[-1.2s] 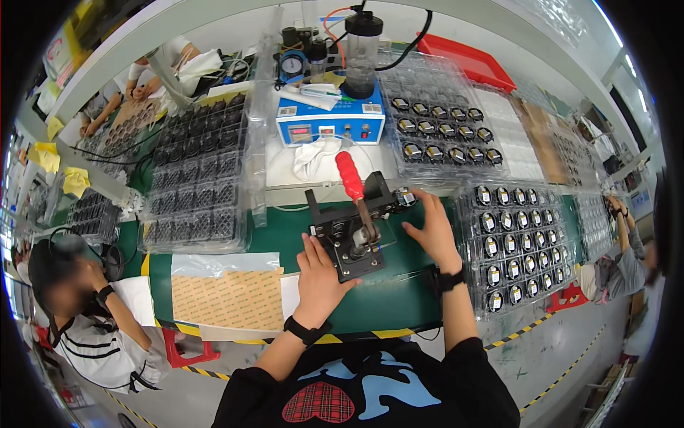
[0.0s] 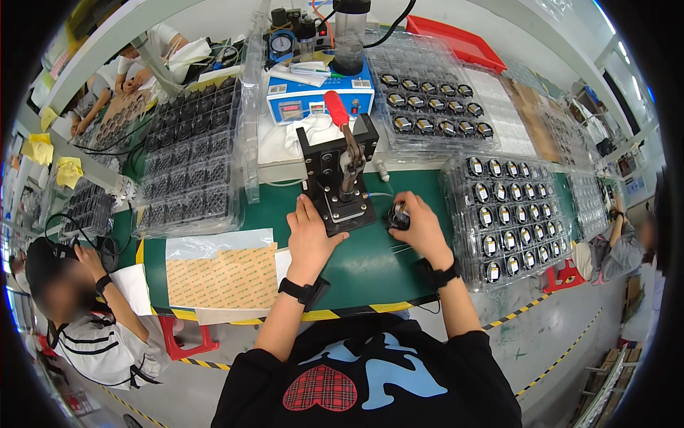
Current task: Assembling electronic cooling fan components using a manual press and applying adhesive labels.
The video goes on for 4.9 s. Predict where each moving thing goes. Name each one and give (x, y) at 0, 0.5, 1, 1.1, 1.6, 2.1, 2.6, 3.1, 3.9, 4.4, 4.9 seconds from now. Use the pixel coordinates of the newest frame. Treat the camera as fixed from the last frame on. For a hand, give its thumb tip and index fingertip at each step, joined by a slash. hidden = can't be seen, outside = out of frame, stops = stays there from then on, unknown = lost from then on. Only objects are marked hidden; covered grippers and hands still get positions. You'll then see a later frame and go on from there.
black manual press with red handle: (340, 177) (338, 175) (338, 175) (338, 175) (338, 175) (327, 187) (344, 183) stops
round black fan component: (400, 216) (359, 249) (361, 246) (361, 247) (364, 253) stops
tan adhesive label sheet with white backing: (221, 273) (221, 273) (221, 273) (221, 273) (221, 273) (221, 273) (221, 273) (228, 280) (225, 281) (213, 305) (231, 307)
left hand: (341, 240)/(302, 199) (362, 269)/(350, 240) (342, 231)/(328, 209) (342, 226)/(330, 205) (333, 230)/(323, 201) (288, 292)/(287, 276) (224, 305)/(204, 294) (206, 302)/(163, 299) (198, 298)/(167, 299) (177, 325)/(170, 325) (191, 330)/(175, 332)
right hand: (394, 231)/(400, 202) (357, 266)/(364, 222) (364, 267)/(367, 229) (364, 267)/(368, 230) (381, 159)/(386, 121) (341, 233)/(347, 239) (356, 287)/(361, 282) (314, 317)/(300, 299) (278, 259)/(277, 253) (278, 260)/(277, 255) (272, 261)/(270, 257)

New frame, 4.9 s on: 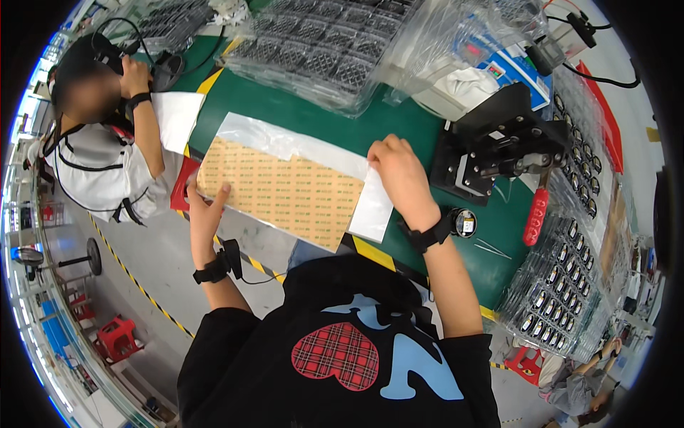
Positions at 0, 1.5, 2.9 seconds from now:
tan adhesive label sheet with white backing: (280, 184) (332, 202) (451, 187)
small tan adhesive scrap: (370, 160) hidden (491, 290)
left hand: (224, 185)/(201, 178) (309, 250)/(309, 233) (432, 268)/(421, 270)
right hand: (375, 165)/(377, 160) (445, 170)/(447, 156) (491, 290)/(489, 290)

